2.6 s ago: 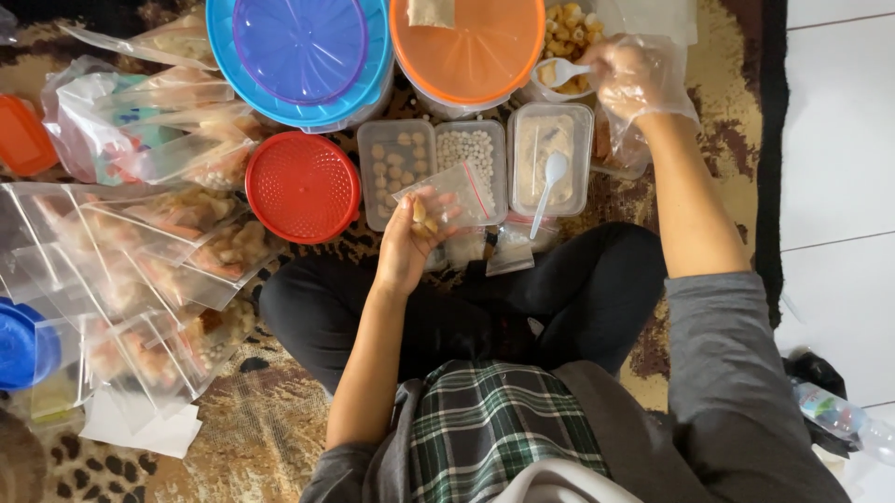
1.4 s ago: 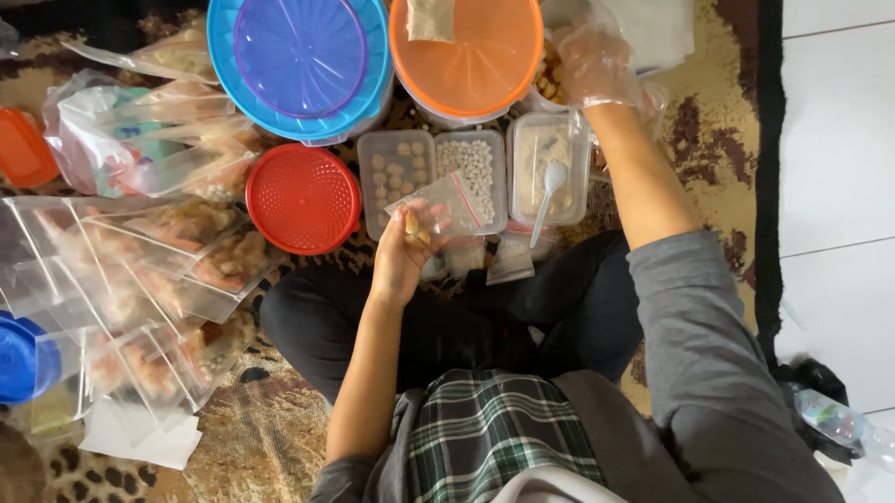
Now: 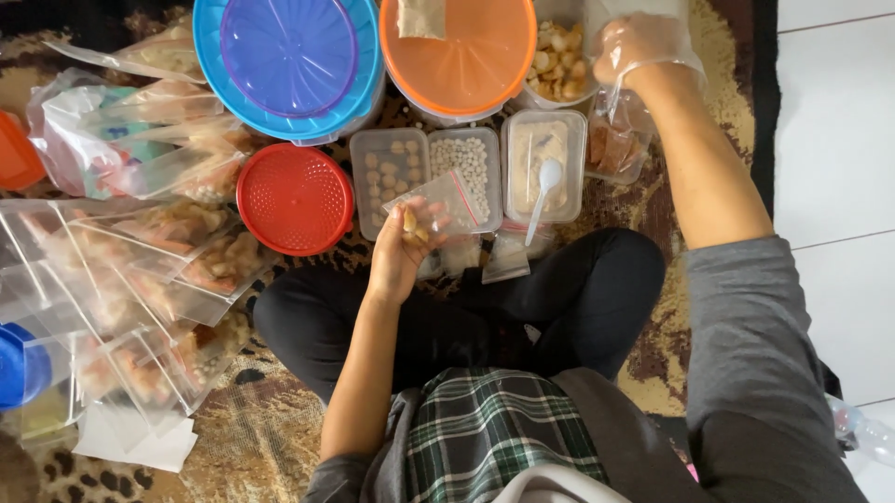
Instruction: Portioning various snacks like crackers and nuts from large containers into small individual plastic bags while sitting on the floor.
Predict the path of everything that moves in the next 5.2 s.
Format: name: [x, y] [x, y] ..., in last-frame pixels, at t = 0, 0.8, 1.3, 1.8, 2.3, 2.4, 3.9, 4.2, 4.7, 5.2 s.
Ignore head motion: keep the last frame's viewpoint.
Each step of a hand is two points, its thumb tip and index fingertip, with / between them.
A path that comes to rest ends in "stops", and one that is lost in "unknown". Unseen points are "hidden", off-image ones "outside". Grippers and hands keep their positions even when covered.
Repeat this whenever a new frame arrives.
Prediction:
small clear zip bag of snacks: [435, 210] [436, 210] [435, 211] [433, 211] [432, 210] [432, 210] [436, 193] [440, 193] [435, 216] [448, 232]
white plastic spoon: hidden [563, 40] [563, 61] [559, 63] [588, 69] [586, 75] [602, 88] [553, 152] [521, 204] [476, 244]
left hand: [400, 208]/[423, 201] [401, 208]/[425, 201] [396, 209]/[421, 202] [396, 210]/[420, 203] [397, 209]/[421, 201] [397, 209]/[419, 200] [396, 197]/[417, 184] [394, 196]/[418, 187] [391, 218]/[417, 203] [403, 231]/[431, 214]
right hand: [612, 61]/[621, 70] [601, 59]/[589, 57] [597, 71]/[574, 65] [573, 71]/[561, 73] [609, 74]/[592, 72] [602, 80]/[587, 85] [615, 97]/[602, 105] [564, 152]/[557, 155] [548, 209]/[539, 211] [495, 239]/[489, 239]

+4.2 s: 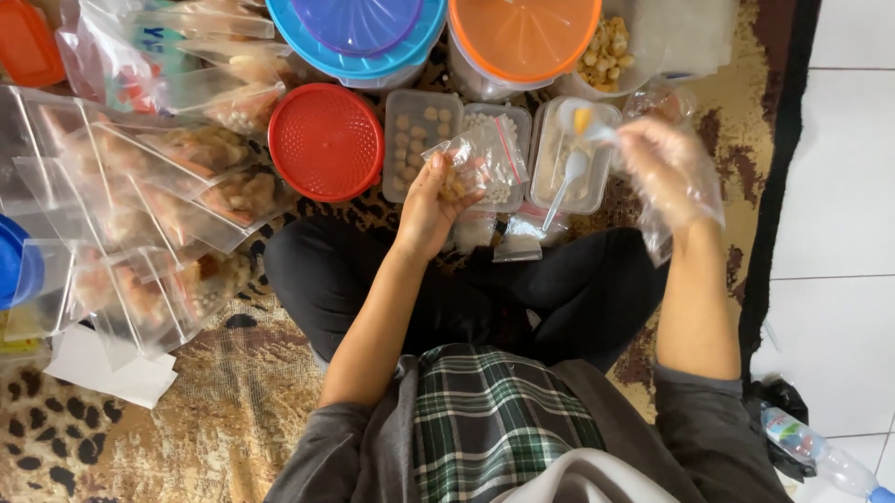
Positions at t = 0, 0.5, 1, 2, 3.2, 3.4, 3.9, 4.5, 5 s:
small clear zip bag of snacks: [480, 161] [472, 182] [483, 199] [426, 169] [438, 173] stops
white plastic spoon: [607, 131] [568, 176] [519, 208] [643, 73] [618, 43] [647, 10] [642, 22] [636, 18] [640, 9]
left hand: [435, 155]/[458, 152] [431, 175]/[456, 167] [439, 190]/[468, 180] [416, 182]/[417, 170] [397, 163]/[418, 171] stops
right hand: [620, 131]/[609, 136] [596, 184]/[585, 187] [540, 206]/[532, 206] [664, 93]/[650, 77] [637, 70]/[617, 53] [678, 51]/[658, 37] [675, 60]/[655, 54] [659, 60]/[651, 52] [648, 71]/[656, 85]

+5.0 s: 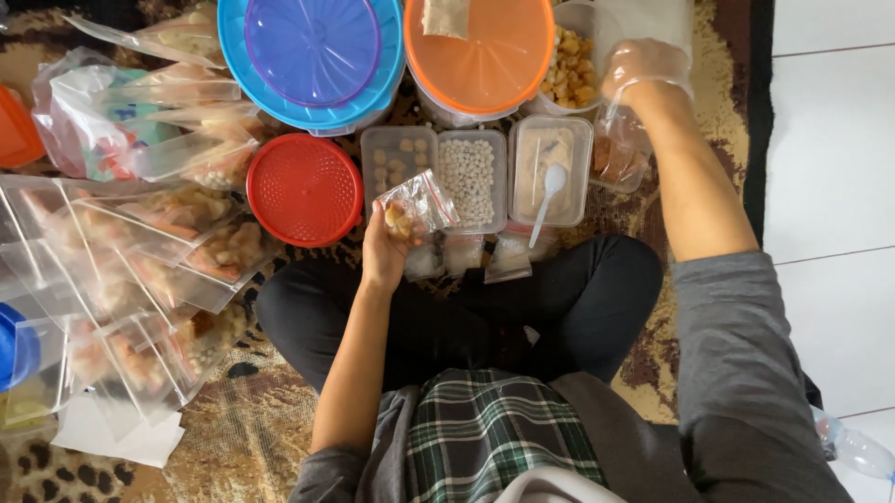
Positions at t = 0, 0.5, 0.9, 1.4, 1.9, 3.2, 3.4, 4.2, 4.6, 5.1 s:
small clear zip bag of snacks: [417, 208] [419, 206] [418, 208] [420, 208] [421, 209] [417, 208] [416, 207] [417, 208] [430, 208] [441, 242]
white plastic spoon: [595, 26] [599, 17] [600, 34] [602, 57] [568, 82] [580, 63] [573, 71] [581, 74] [589, 151] [510, 243]
left hand: [376, 202]/[400, 207] [376, 202]/[402, 208] [377, 202]/[402, 208] [378, 202]/[404, 210] [380, 202]/[405, 208] [377, 202]/[401, 209] [376, 202]/[400, 209] [377, 204]/[399, 210] [391, 206]/[407, 218] [398, 239]/[424, 240]
right hand: [611, 84]/[621, 96] [633, 46]/[626, 60] [589, 84]/[617, 86] [633, 68]/[610, 69] [600, 94]/[591, 96] [616, 77]/[603, 76] [596, 63]/[580, 60] [607, 87]/[585, 80] [614, 152]/[598, 154] [536, 238]/[523, 235]

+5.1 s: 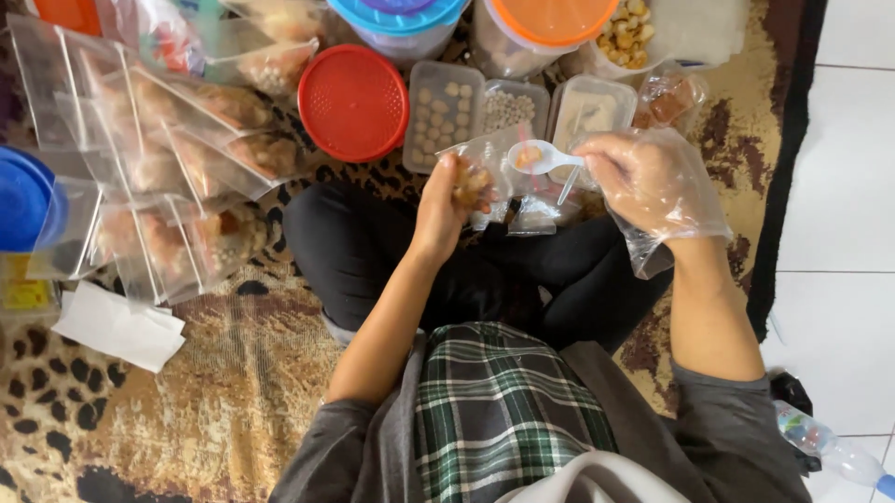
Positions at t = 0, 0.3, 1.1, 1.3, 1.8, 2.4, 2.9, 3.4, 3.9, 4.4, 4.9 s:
small clear zip bag of snacks: [487, 168] [505, 172] [468, 168] [431, 147] [438, 147] [438, 146] [434, 147] [442, 142] [441, 142] [467, 150] [496, 201]
white plastic spoon: [565, 159] [540, 176] [592, 141] [558, 89] hidden hidden [738, 51] [699, 7] [632, 10] [643, 63] [643, 63]
round translucent purple lid: [397, 3] [397, 3] [397, 3] [397, 3] outside outside [658, 50] [628, 24] [636, 41] stops
left hand: [446, 156]/[470, 165] [463, 171]/[488, 162] [451, 173]/[452, 177] [422, 155]/[418, 155] [424, 151]/[429, 144] [422, 145]/[429, 141] [423, 146]/[430, 144] [428, 141]/[431, 144] [428, 141]/[431, 141] [444, 163]/[456, 156] [483, 217]/[488, 208]
right hand: [593, 155]/[579, 152] [573, 172]/[551, 165] [609, 173]/[597, 158] [540, 132]/[549, 111] outside outside [686, 68]/[716, 55] [629, 27]/[688, 24] [641, 34]/[650, 9] [561, 159]/[565, 147] [490, 208]/[499, 212]

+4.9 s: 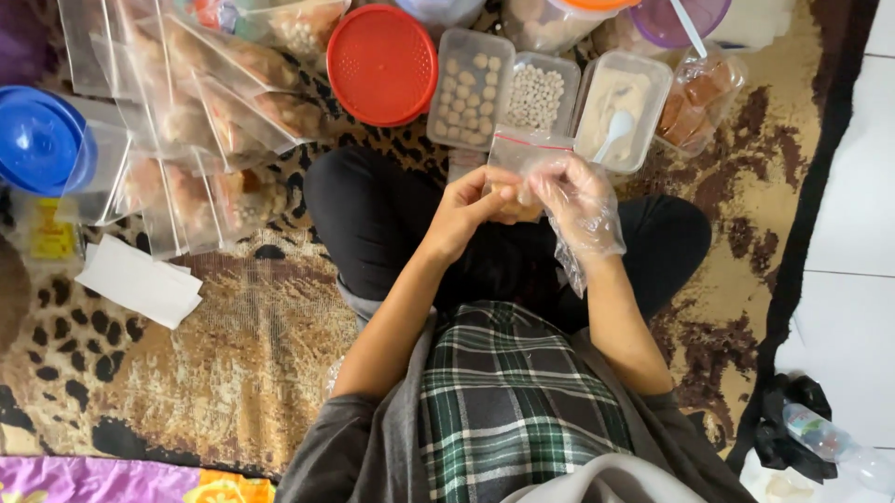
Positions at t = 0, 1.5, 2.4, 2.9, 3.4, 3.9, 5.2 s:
small clear zip bag of snacks: [526, 170] [521, 220] [518, 211] [521, 212] [519, 213] [521, 216] [494, 188]
left hand: [511, 187]/[517, 179] [515, 196]/[522, 192] [508, 192]/[508, 186] [518, 197]/[516, 188] [531, 207]/[527, 196] [518, 204]/[526, 207] [457, 160]/[458, 165]
right hand: [520, 176]/[528, 181] [523, 203]/[534, 182] [536, 195]/[543, 195] [529, 194]/[539, 190] [530, 203]/[539, 197] [537, 203]/[545, 198] [549, 200]/[547, 179]

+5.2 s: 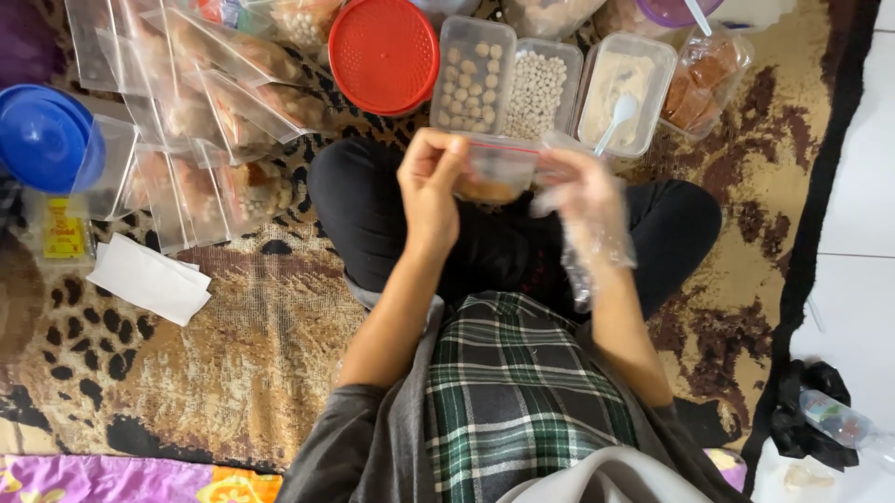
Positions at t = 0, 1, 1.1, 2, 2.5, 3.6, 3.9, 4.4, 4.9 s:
small clear zip bag of snacks: [496, 168] [523, 159] [531, 164] outside outside hidden hidden outside outside
left hand: [459, 141]/[460, 146] [522, 174]/[523, 162] [528, 181]/[528, 169] outside outside [573, 246]/[563, 257] [582, 260]/[569, 267] [557, 229]/[542, 229] [509, 157]/[503, 170]
right hand: [552, 176]/[550, 157] [526, 184]/[538, 171] [536, 172]/[544, 167] outside outside [558, 123]/[613, 91] [572, 138]/[615, 89] [743, 69]/[723, 75] outside

